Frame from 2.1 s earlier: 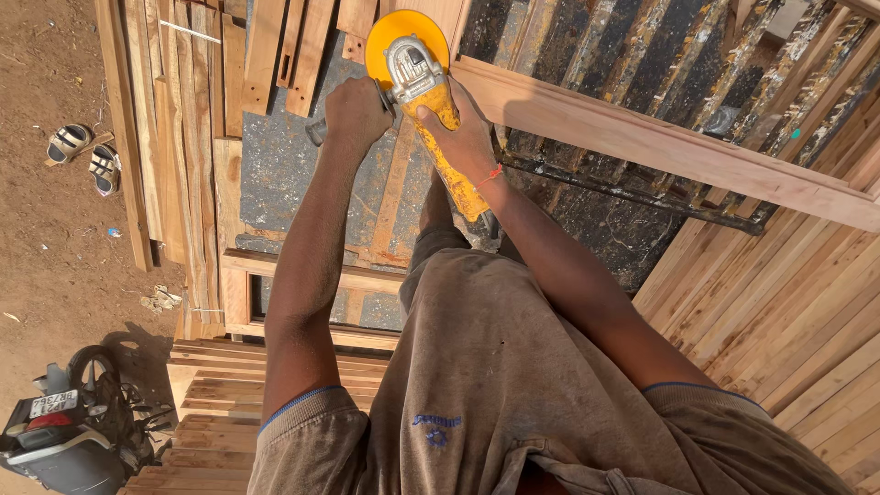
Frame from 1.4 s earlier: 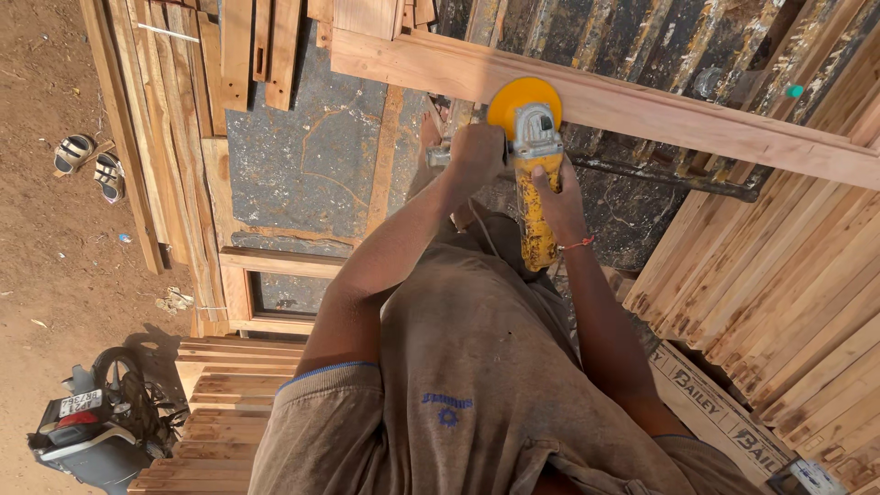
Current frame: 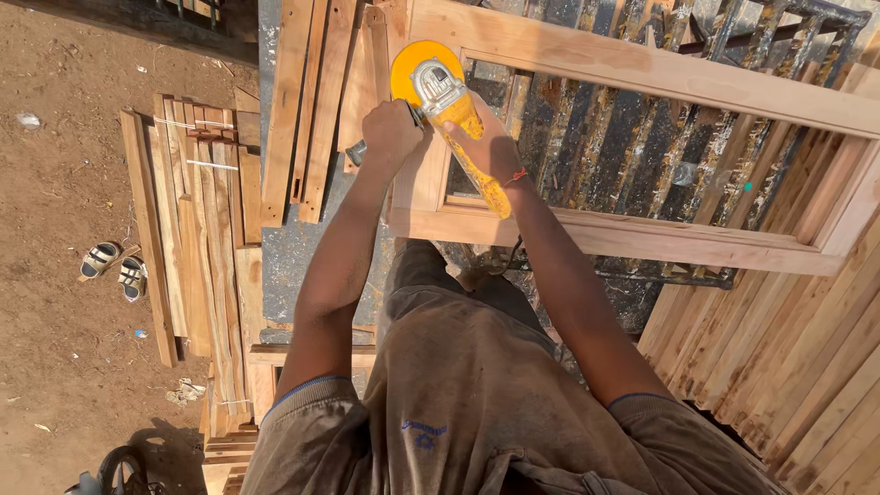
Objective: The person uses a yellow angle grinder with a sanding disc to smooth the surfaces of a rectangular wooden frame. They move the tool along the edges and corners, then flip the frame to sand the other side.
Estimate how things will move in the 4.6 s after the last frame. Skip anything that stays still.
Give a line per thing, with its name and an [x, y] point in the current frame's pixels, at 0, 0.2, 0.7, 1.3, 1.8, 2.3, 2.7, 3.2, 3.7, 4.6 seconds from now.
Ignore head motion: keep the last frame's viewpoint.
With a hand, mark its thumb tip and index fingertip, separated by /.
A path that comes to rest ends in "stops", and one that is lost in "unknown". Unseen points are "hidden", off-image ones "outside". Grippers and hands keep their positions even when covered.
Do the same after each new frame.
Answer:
yellow angle grinder: [454, 117] [454, 105] [501, 102] [519, 90] [601, 107] [700, 134] [594, 108] [443, 77] [518, 89] [639, 100]
left hand: [424, 124]/[405, 121] [427, 120]/[407, 119] [455, 101]/[449, 95] [472, 82]/[465, 73] [558, 102]/[549, 91] [655, 112]/[652, 107] [554, 101]/[547, 94] [404, 95]/[386, 87] [469, 87]/[459, 77] [591, 97]/[580, 88]
right hand: [446, 126]/[462, 90] [449, 117]/[463, 81] [488, 98]/[510, 71] [515, 85]/[540, 61] [605, 104]/[627, 85] [710, 125]/[710, 118] [605, 105]/[614, 88] [444, 87]/[463, 51] [518, 90]/[538, 65] [650, 99]/[666, 82]

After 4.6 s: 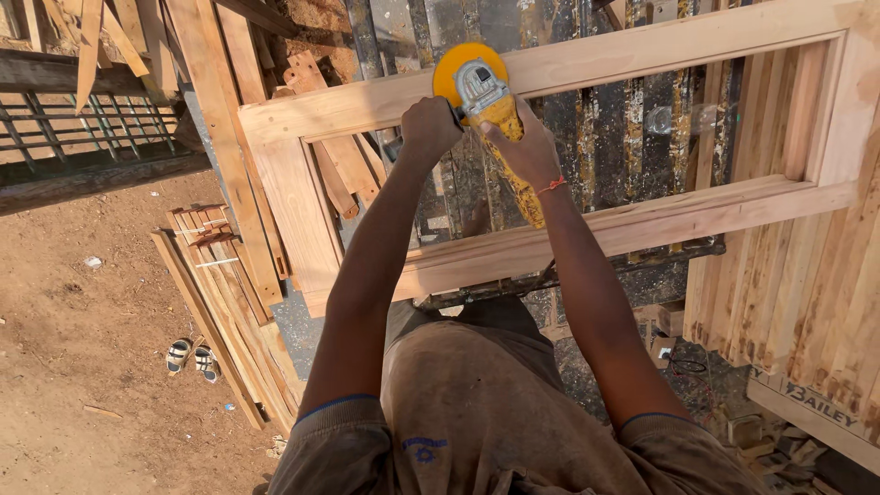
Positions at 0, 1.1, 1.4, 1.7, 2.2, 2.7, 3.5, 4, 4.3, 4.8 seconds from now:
yellow angle grinder: [494, 120] [351, 157] [303, 185] [344, 172] [328, 164] [313, 207] [310, 201] [334, 218] [321, 179] [298, 168]
left hand: [454, 128]/[442, 121] [326, 169]/[310, 168] [283, 204]/[266, 202] [318, 189]/[306, 185] [307, 177]/[294, 176] [299, 229]/[288, 232] [300, 231]/[287, 234] [326, 243]/[315, 247] [310, 210]/[300, 213] [292, 200]/[281, 206]
right hand: [483, 127]/[507, 96] [338, 170]/[353, 131] [287, 206]/[304, 161] [327, 192]/[343, 153] [308, 186]/[321, 143] [296, 232]/[306, 183] [298, 226]/[302, 177] [321, 243]/[324, 194] [306, 202]/[309, 154] [286, 195]/[290, 144]

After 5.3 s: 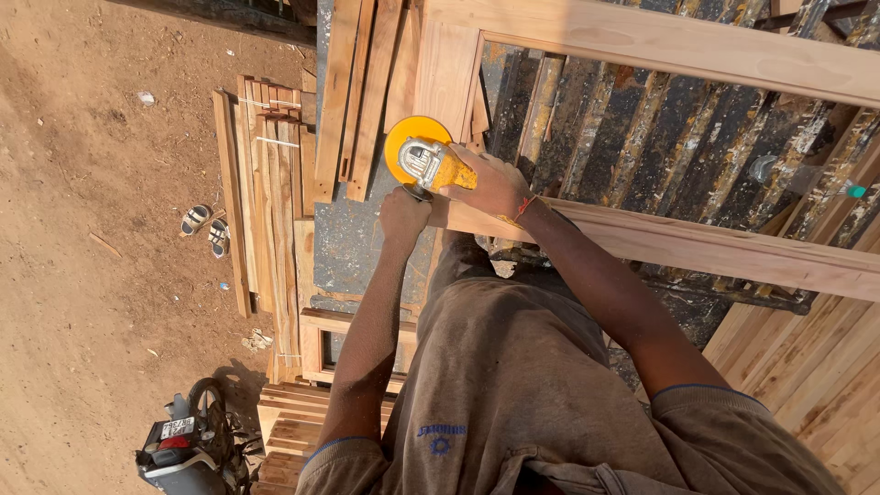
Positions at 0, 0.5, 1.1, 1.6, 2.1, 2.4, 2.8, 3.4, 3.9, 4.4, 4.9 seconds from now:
yellow angle grinder: [443, 169] [458, 234] [502, 59] [764, 103] outside outside outside outside outside outside outside
left hand: [425, 197]/[414, 198] [444, 254]/[431, 257] [463, 74]/[442, 66] [719, 92]/[695, 81] [872, 337]/[840, 312] [839, 451]/[814, 426] outside/[874, 460] outside outside outside/[857, 126] outside
right hand: [444, 195]/[454, 142] [462, 262]/[471, 214] [498, 81]/[534, 44] [781, 118]/[808, 96] outside outside outside outside outside outside outside

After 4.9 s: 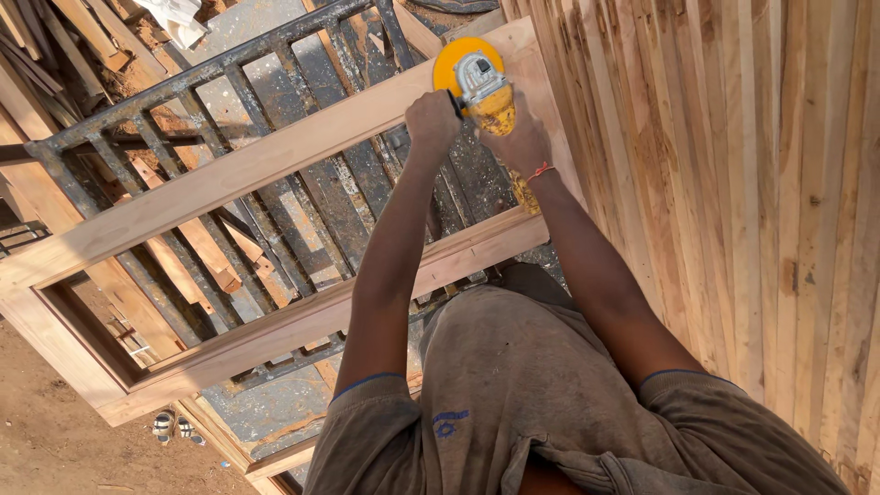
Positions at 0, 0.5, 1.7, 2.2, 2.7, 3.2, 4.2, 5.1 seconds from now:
yellow angle grinder: [491, 107] [492, 110] [547, 117] [534, 129] [462, 129] [535, 129] [480, 114] [552, 176]
left hand: [449, 109]/[444, 110] [456, 117]/[447, 117] [505, 109]/[501, 106] [493, 126]/[489, 119] [425, 138]/[413, 137] [495, 128]/[486, 123] [441, 138]/[429, 129] [507, 177]/[500, 175]
right hand: [479, 133]/[509, 87] [489, 139]/[519, 83] [529, 137]/[577, 98] [516, 151]/[560, 117] [456, 153]/[490, 99] [521, 149]/[564, 106] [474, 140]/[511, 88] [539, 197]/[586, 156]

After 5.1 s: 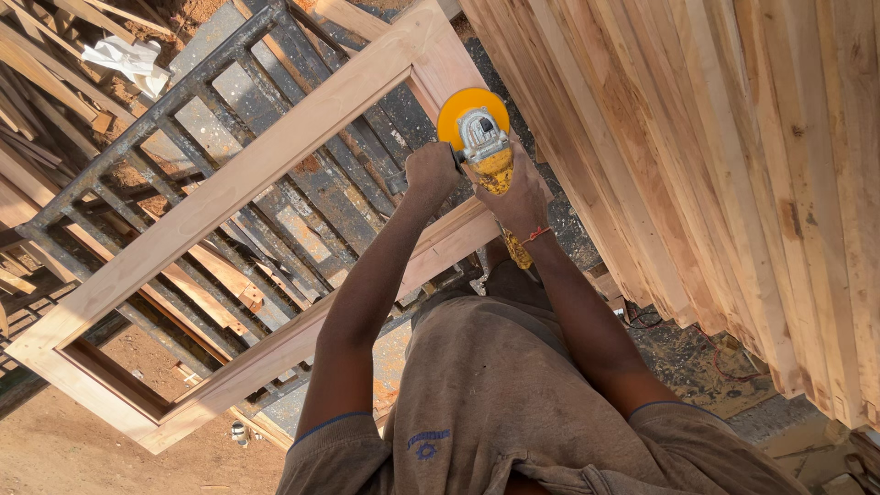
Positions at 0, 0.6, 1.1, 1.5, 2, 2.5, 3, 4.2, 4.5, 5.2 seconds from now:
yellow angle grinder: [491, 162] [492, 135] [529, 191] [560, 235] [608, 263] [468, 316] [381, 433] [339, 493] [331, 482] outside
rectangular wooden frame: [282, 227] [282, 227] [282, 227] [282, 227] [282, 227] [282, 227] [266, 271] [259, 289] [279, 302] [295, 211]
left hand: [450, 170]/[443, 169] [451, 134]/[445, 130] [490, 193]/[481, 190] [521, 231]/[515, 231] [560, 257]/[546, 254] [443, 337]/[427, 336] [394, 454]/[396, 455] outside [336, 492]/[347, 490] outside
right hand: [476, 189]/[514, 137] [477, 160]/[520, 114] [510, 218]/[552, 175] [542, 259]/[584, 220] [658, 311]/[629, 305] [579, 330]/[547, 293] [404, 315]/[381, 281] [215, 441]/[217, 380] [184, 422]/[217, 372] [202, 270]/[199, 225]

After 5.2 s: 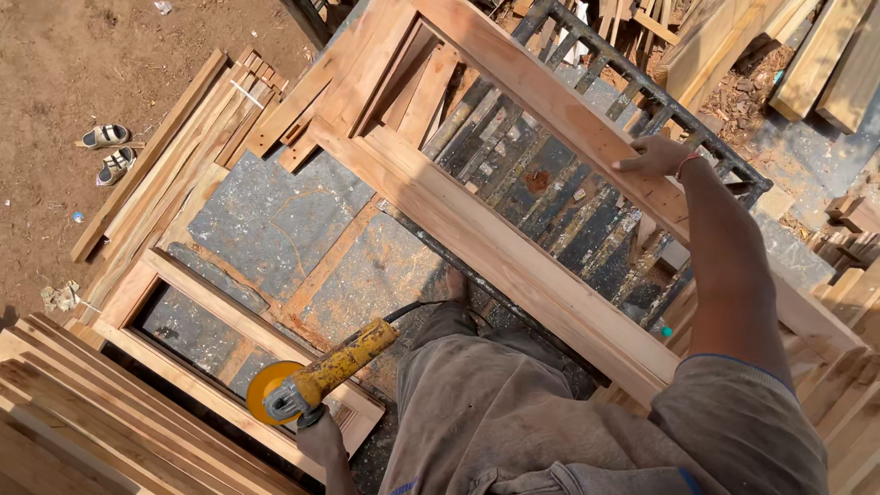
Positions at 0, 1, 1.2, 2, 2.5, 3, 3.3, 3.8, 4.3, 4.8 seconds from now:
yellow angle grinder: [319, 375] [440, 288] [482, 288] [447, 252] [370, 145] [377, 133] [354, 158] [419, 73] [384, 89] [422, 54]
left hand: [326, 398]/[321, 406] [415, 303]/[405, 306] [460, 305]/[443, 302] [416, 267]/[405, 266] [342, 162]/[331, 159] [353, 150]/[337, 149] [331, 172]/[321, 175] [385, 83]/[379, 80] [357, 110]/[345, 110] [390, 66]/[383, 68]
right hand: [613, 168]/[630, 156] [494, 330]/[509, 303] [528, 342]/[542, 321] [441, 256]/[458, 244] [352, 129]/[363, 136] [363, 118]/[373, 129] [339, 147]/[360, 151] [407, 49]/[414, 74] [372, 70]/[387, 84] [413, 28]/[422, 52]

